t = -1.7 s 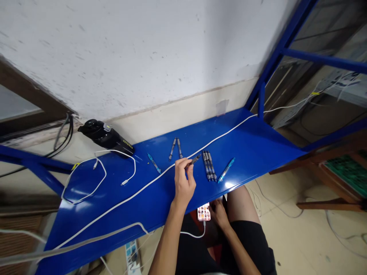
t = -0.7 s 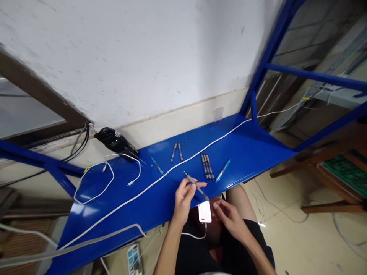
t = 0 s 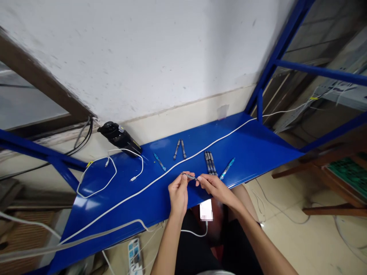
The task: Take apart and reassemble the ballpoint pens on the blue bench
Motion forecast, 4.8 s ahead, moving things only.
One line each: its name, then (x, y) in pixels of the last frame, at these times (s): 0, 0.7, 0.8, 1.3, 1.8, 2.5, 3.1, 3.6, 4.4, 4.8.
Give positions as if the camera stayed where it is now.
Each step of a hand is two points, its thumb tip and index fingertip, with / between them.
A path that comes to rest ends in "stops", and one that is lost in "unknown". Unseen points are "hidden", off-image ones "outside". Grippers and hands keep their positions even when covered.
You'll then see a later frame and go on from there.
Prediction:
grey and black ballpoint pen: (194, 178) (192, 178) (192, 178) (194, 177) (190, 177) (187, 175) (180, 176) (188, 175) (193, 176) (193, 175)
left hand: (186, 175)/(189, 174) (188, 176)/(187, 176) (189, 176)/(187, 177) (191, 177)/(190, 174) (189, 176)/(186, 176) (183, 174)/(181, 175) (173, 175)/(172, 173) (187, 175)/(183, 175) (193, 176)/(193, 174) (193, 176)/(193, 173)
right hand: (199, 177)/(197, 187) (196, 180)/(193, 182) (196, 181)/(194, 182) (197, 179)/(193, 182) (197, 180)/(194, 181) (196, 180)/(189, 176) (196, 180)/(191, 178) (194, 182)/(192, 177) (197, 180)/(196, 181) (197, 179)/(196, 182)

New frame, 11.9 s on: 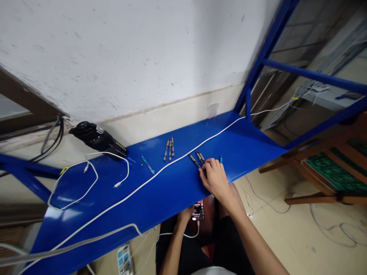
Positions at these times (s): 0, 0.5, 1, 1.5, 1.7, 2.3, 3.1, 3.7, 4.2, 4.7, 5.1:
grey and black ballpoint pen: (205, 163) (220, 178) (219, 183) (190, 174) (183, 179) (183, 180) (183, 180) (180, 181) (175, 180) (175, 179) (179, 178)
right hand: (202, 168)/(203, 169) (224, 189)/(220, 182) (219, 188)/(214, 187) (192, 176)/(186, 179) (186, 179)/(184, 187) (184, 183)/(182, 189) (184, 183)/(186, 188) (185, 184)/(183, 186) (186, 181)/(180, 179) (186, 181)/(180, 179) (184, 184)/(184, 178)

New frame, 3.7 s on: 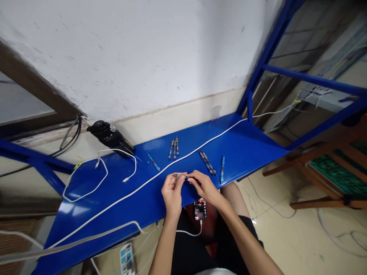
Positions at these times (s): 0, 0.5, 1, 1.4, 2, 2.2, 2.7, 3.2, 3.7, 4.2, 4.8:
left hand: (183, 176)/(180, 176) (168, 175)/(166, 174) (170, 175)/(168, 173) (183, 174)/(176, 170) (170, 174)/(163, 170) (172, 173)/(165, 170) (185, 173)/(183, 171) (182, 172)/(182, 172) (184, 173)/(184, 172) (183, 173)/(184, 172) (181, 172)/(181, 171)

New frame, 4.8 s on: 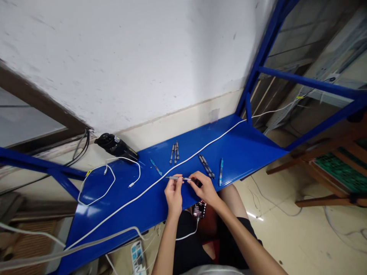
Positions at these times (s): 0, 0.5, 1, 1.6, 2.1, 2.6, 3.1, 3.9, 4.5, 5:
grey and black ballpoint pen: (183, 179) (183, 180) (188, 176) (191, 176) (188, 177) (184, 176) stops
left hand: (180, 177)/(181, 175) (182, 180)/(183, 178) (188, 176)/(191, 177) (193, 178)/(197, 178) (188, 177)/(188, 176) (180, 173)/(181, 172) (182, 172)/(183, 171) (179, 174)/(179, 170) (179, 174)/(178, 169) (182, 177)/(183, 175)

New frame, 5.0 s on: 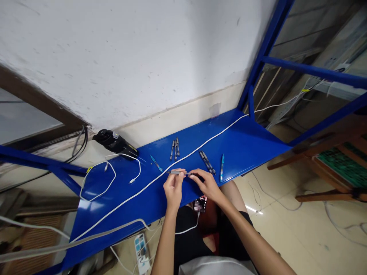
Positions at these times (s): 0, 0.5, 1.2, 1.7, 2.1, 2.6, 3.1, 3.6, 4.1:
right hand: (191, 177)/(188, 175) (190, 176)/(190, 177) (191, 177)/(190, 182) (190, 178)/(190, 182) (189, 179)/(189, 181) (190, 178)/(190, 181) (191, 177)/(191, 183) (190, 178)/(190, 181) (191, 178)/(192, 183)

